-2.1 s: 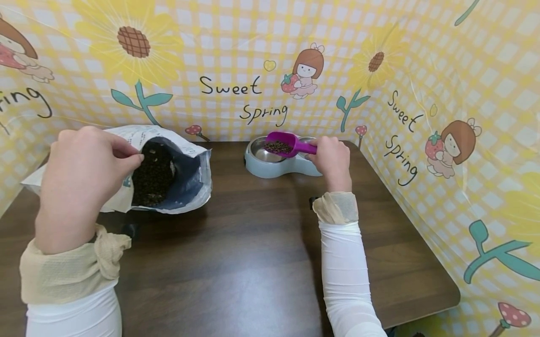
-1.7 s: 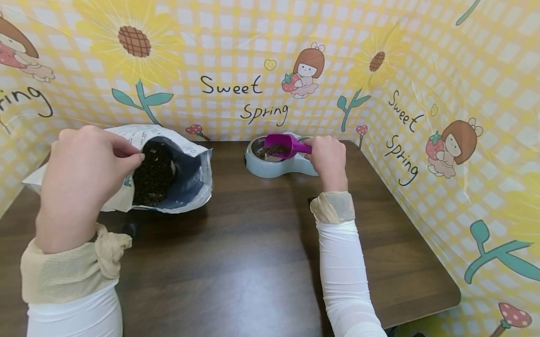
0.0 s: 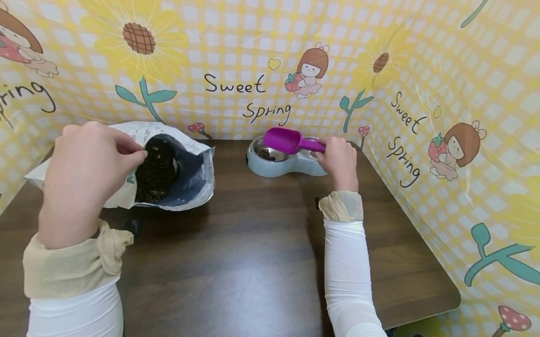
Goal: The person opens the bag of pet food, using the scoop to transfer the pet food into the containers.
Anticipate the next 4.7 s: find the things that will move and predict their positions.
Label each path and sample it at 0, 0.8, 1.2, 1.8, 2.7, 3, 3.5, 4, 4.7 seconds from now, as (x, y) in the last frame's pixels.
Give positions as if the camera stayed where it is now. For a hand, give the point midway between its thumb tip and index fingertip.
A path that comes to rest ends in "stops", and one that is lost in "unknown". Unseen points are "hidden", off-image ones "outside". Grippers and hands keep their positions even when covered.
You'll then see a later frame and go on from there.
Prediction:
purple plastic scoop: (289, 141) (292, 132) (281, 142) (259, 170) (184, 179) (179, 180) (172, 182) stops
right hand: (305, 150) (304, 151) (301, 156) (289, 177) (199, 186) (200, 185) (190, 185) (181, 188) (182, 190)

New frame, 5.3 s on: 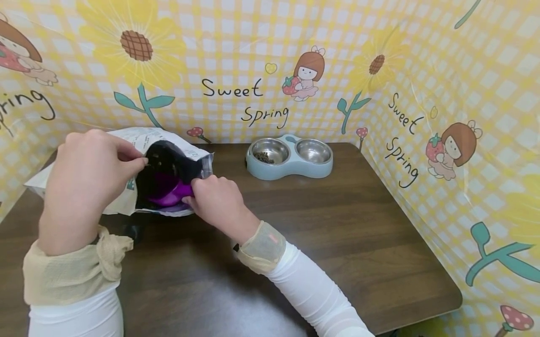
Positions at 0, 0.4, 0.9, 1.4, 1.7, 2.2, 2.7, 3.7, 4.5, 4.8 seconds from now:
purple plastic scoop: (172, 191) (177, 192) (179, 190) (180, 188) (182, 187) (185, 187) (191, 184) (212, 181) (227, 179) (244, 177)
right hand: (185, 197) (190, 196) (190, 193) (195, 192) (201, 191) (210, 189) (218, 186) (243, 181) (254, 179) (270, 177)

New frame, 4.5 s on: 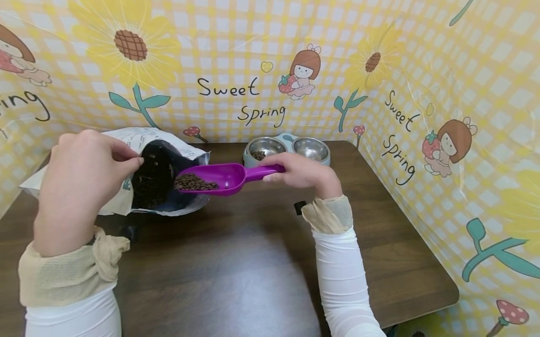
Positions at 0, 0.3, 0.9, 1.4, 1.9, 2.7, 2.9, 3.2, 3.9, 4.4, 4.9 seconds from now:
purple plastic scoop: (224, 179) (241, 176) (258, 169) (271, 162) (294, 142) (294, 145) (290, 146) stops
right hand: (251, 178) (266, 176) (282, 172) (292, 168) (308, 157) (302, 154) (300, 153) (297, 150) (300, 143) (302, 145) (299, 151)

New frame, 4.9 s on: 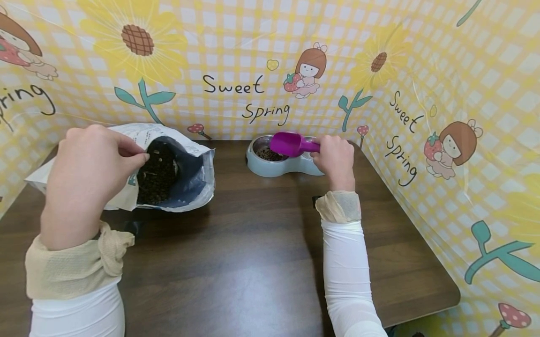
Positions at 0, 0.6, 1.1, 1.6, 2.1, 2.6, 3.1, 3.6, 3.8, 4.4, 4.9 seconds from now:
purple plastic scoop: (291, 144) (286, 143) (275, 146) (246, 171) (203, 181) (187, 182) (177, 183) stops
right hand: (303, 150) (301, 153) (297, 155) (273, 173) (226, 181) (202, 183) (187, 191) stops

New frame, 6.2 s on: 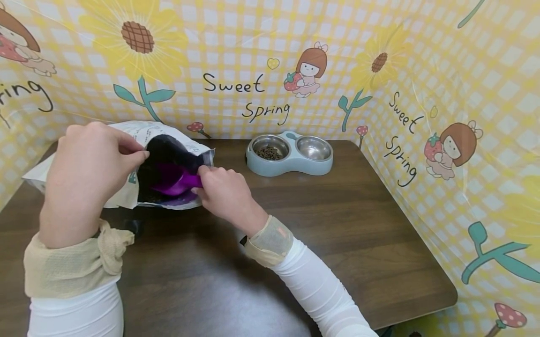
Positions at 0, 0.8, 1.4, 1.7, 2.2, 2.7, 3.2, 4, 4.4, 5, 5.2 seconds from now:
purple plastic scoop: (177, 180) (183, 170) (185, 174) (189, 174) (205, 175) (224, 175) (248, 173) (290, 155) (300, 143) stops
right hand: (191, 186) (206, 178) (215, 180) (222, 179) (239, 178) (259, 177) (280, 176) (316, 167) (319, 157) (312, 155) (309, 155)

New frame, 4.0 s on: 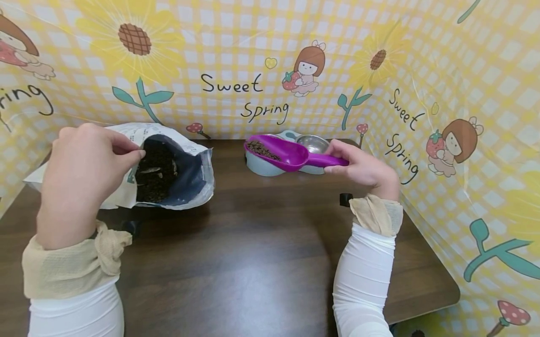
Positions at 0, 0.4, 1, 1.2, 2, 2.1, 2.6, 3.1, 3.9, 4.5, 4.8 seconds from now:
purple plastic scoop: (289, 154) (299, 143) (298, 146) (296, 146) (293, 146) (291, 146) (289, 146) (288, 144) (288, 143) (289, 140) (290, 138)
right hand: (314, 166) (318, 156) (311, 154) (308, 154) (302, 153) (301, 153) (297, 150) (298, 148) (300, 145) (300, 139) (300, 135)

